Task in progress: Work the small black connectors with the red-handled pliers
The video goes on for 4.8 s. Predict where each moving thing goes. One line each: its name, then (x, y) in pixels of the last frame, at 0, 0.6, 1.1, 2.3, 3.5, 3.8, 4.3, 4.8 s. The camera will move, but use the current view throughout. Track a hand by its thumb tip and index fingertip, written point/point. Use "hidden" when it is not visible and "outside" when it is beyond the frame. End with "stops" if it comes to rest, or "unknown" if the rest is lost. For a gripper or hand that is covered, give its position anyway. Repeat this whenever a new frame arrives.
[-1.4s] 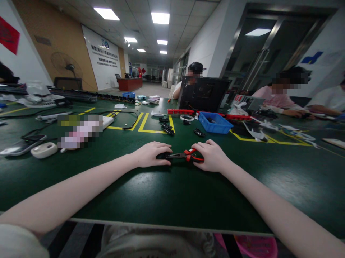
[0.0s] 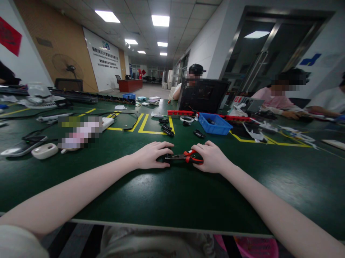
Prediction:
right hand: (193, 162)/(192, 152) (193, 161)/(192, 151) (193, 161)/(191, 150) (193, 164)/(195, 160) (192, 161)/(191, 151) (192, 160)/(191, 150) stops

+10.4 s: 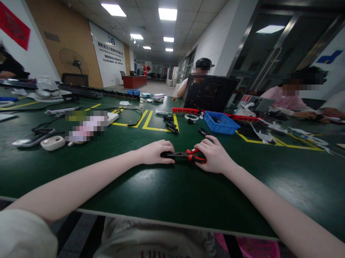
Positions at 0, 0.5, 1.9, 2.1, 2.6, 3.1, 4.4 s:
red-handled needle-nose pliers: (190, 155) (190, 156) (194, 149) (194, 148) (195, 146) (196, 147) (192, 151)
left hand: (173, 163)/(175, 156) (173, 163)/(174, 157) (174, 159)/(175, 156) (173, 158)/(176, 155) (169, 154)/(177, 154) (171, 153)/(171, 148) (170, 156)/(173, 152)
right hand: (195, 160)/(194, 151) (196, 159)/(193, 150) (200, 151)/(197, 138) (201, 150)/(197, 137) (202, 149)/(201, 137) (196, 152)/(201, 139) (192, 157)/(196, 146)

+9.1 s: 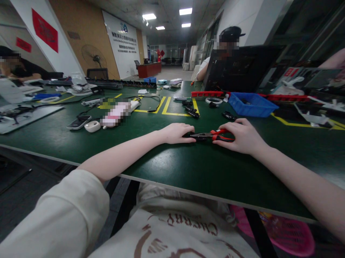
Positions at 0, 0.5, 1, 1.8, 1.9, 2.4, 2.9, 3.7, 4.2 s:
right hand: (214, 142)/(218, 133) (213, 142)/(217, 132) (213, 142)/(219, 130) (217, 140)/(217, 122) (218, 139)/(217, 126) (219, 138)/(219, 127) (218, 140)/(218, 130) stops

